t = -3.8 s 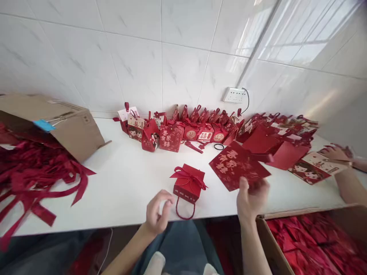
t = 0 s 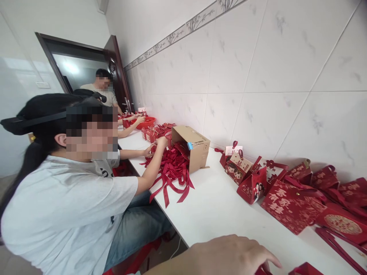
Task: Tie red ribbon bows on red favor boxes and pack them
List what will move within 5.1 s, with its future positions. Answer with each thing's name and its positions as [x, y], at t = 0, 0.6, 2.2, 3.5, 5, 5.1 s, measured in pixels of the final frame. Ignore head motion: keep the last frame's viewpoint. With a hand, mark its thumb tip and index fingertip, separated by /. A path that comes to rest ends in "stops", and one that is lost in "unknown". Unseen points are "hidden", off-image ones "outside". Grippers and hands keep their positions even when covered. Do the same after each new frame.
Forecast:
red favor box with ribbon bow and cord handle: [307, 270] outside outside outside outside outside
red floral favor box with gold characters: [261, 270] outside [277, 244] stops
left hand: outside/[285, 270] outside/[286, 274] outside outside outside outside

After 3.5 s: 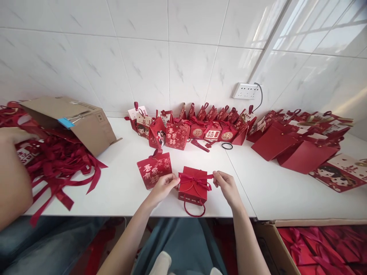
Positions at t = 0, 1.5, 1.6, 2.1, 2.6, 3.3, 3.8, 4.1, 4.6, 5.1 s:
red favor box with ribbon bow and cord handle: [193, 186] [202, 192] [202, 194] [204, 191] [209, 194] [212, 197] [211, 200] [209, 200] [210, 204] [209, 208]
left hand: [180, 178]/[176, 186] [191, 182]/[184, 184] [191, 184]/[182, 188] [189, 183]/[180, 192] [194, 188]/[183, 196] [193, 188]/[184, 197] [193, 191]/[189, 197] [190, 198]/[193, 196] [194, 189]/[191, 195] [205, 183]/[202, 184]
right hand: [213, 171]/[217, 185] [207, 192]/[213, 202] [208, 191]/[213, 200] [211, 186]/[215, 191] [215, 192]/[220, 201] [221, 195]/[224, 202] [209, 188]/[205, 191] [209, 188]/[201, 188] [208, 188]/[200, 186] [206, 188]/[208, 185]

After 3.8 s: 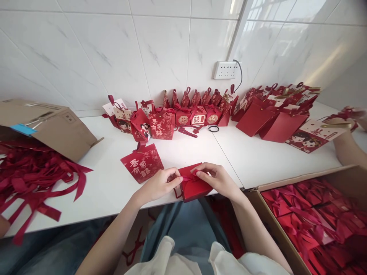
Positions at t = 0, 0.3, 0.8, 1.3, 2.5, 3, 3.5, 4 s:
left hand: [183, 177]/[179, 184] [180, 185]/[183, 182] [183, 175]/[181, 181] [192, 168]/[190, 170] [193, 177]/[189, 178] [190, 173]/[188, 175] [191, 166]/[191, 170] [195, 171]/[192, 174]

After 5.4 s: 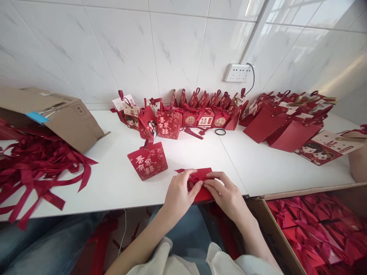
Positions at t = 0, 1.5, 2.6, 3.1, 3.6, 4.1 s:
left hand: [199, 181]/[196, 176] [191, 172]/[186, 183] [189, 170]/[182, 180] [188, 173]/[185, 181] [188, 175]/[194, 172] [190, 177]/[203, 177]
right hand: [209, 184]/[203, 183] [213, 177]/[218, 190] [226, 174]/[227, 185] [189, 167]/[191, 171] [196, 165]/[196, 168] [216, 165]/[215, 169]

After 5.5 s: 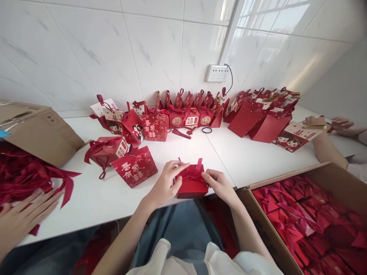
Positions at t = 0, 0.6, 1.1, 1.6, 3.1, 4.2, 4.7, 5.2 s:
red favor box with ribbon bow and cord handle: [192, 182] [192, 181] [191, 182] [204, 175] [219, 179] [218, 176] [234, 173] [259, 181]
left hand: [179, 176]/[189, 167] [179, 174]/[175, 183] [176, 170]/[174, 167] [188, 165]/[186, 169] [207, 180]/[198, 191] [205, 167]/[200, 174] [235, 191]/[235, 193] [260, 206]/[259, 209]
right hand: [201, 172]/[209, 184] [205, 170]/[211, 181] [210, 183]/[208, 180] [220, 178]/[218, 172] [223, 193]/[234, 164] [235, 183]/[235, 170] [231, 189]/[257, 164] [253, 199]/[299, 177]

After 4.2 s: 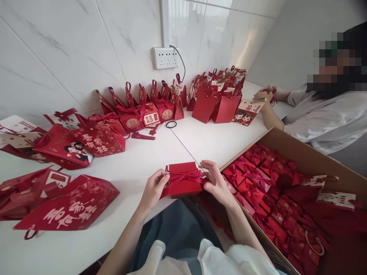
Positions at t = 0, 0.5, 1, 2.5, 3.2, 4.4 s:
red favor box with ribbon bow and cord handle: [184, 179] [195, 174] [216, 180] [293, 191] [342, 195] [304, 209]
left hand: [170, 173]/[166, 183] [198, 195]/[197, 200] [220, 210]/[218, 215] [228, 188]/[232, 186] [218, 186]/[229, 185] [219, 185]/[229, 184]
right hand: [200, 183]/[200, 166] [197, 191]/[214, 158] [216, 196]/[248, 166] [289, 202]/[327, 184] outside/[361, 203] [303, 223]/[321, 201]

